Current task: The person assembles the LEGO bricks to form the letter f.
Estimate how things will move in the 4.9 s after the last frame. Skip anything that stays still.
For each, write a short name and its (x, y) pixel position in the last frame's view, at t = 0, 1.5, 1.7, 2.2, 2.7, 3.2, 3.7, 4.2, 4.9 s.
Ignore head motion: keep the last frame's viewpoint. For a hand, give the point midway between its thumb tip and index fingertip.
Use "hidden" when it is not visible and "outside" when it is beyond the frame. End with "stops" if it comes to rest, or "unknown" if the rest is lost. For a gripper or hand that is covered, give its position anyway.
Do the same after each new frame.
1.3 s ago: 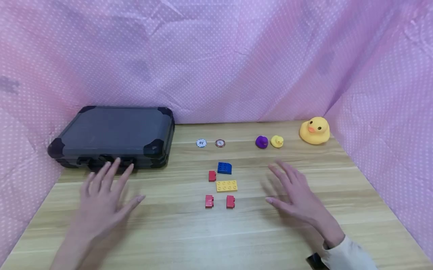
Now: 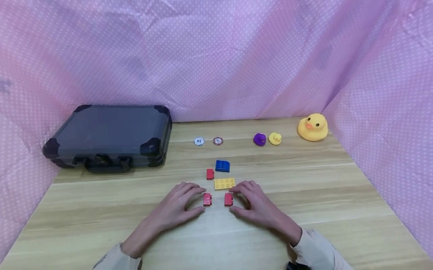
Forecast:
small red LEGO brick: (229, 200) (228, 198) (228, 199) (228, 198) (228, 198) (223, 197) (217, 196) (215, 195) (214, 194)
right hand: (228, 203) (226, 203) (226, 202) (227, 201) (225, 201) (220, 201) (215, 201) (212, 200) (209, 199)

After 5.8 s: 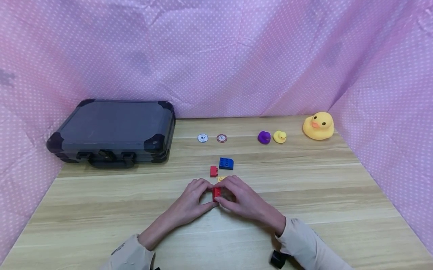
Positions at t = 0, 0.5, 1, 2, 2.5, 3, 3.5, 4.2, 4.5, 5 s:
flat yellow LEGO brick: (221, 178) (221, 178) (221, 178) (221, 178) (221, 178) (221, 178) (221, 178) (221, 178) (231, 184) (231, 182)
right hand: (214, 197) (213, 197) (213, 196) (213, 197) (213, 198) (215, 196) (229, 185) stops

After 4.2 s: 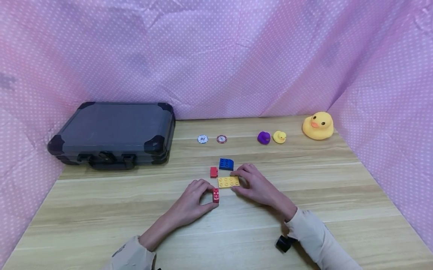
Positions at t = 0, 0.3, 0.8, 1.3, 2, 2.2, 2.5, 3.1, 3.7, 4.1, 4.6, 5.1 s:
flat yellow LEGO brick: (229, 181) (229, 182) (229, 180) (229, 179) (225, 182) (223, 183) (221, 184) (218, 189) (218, 188) stops
right hand: (231, 184) (231, 185) (231, 184) (231, 183) (228, 186) (226, 188) (224, 190) (222, 194) stops

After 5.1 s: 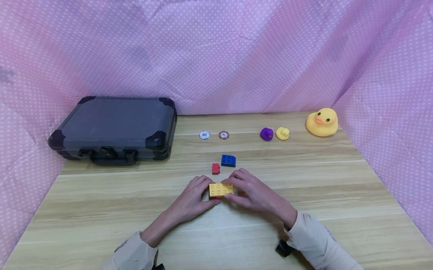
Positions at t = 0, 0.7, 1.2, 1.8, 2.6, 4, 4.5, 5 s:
small red LEGO brick: (216, 169) (216, 169) (216, 169) (216, 169) (216, 169) (217, 170) (225, 170) (226, 171)
right hand: (222, 193) (222, 193) (227, 181) (223, 174) (219, 173) (217, 173) (226, 173) (227, 173)

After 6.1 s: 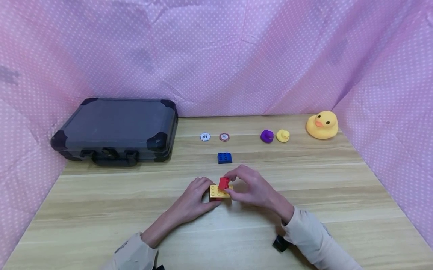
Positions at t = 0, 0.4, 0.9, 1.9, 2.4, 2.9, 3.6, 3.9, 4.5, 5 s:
right hand: (224, 188) (223, 191) (219, 192) stops

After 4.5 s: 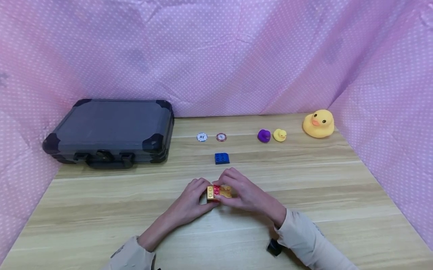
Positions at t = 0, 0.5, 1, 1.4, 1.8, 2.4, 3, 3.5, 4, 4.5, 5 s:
right hand: (214, 195) (214, 195) (213, 194) (220, 182) (224, 165) (222, 158) (222, 160) (222, 162) (224, 162) (226, 164) (226, 167)

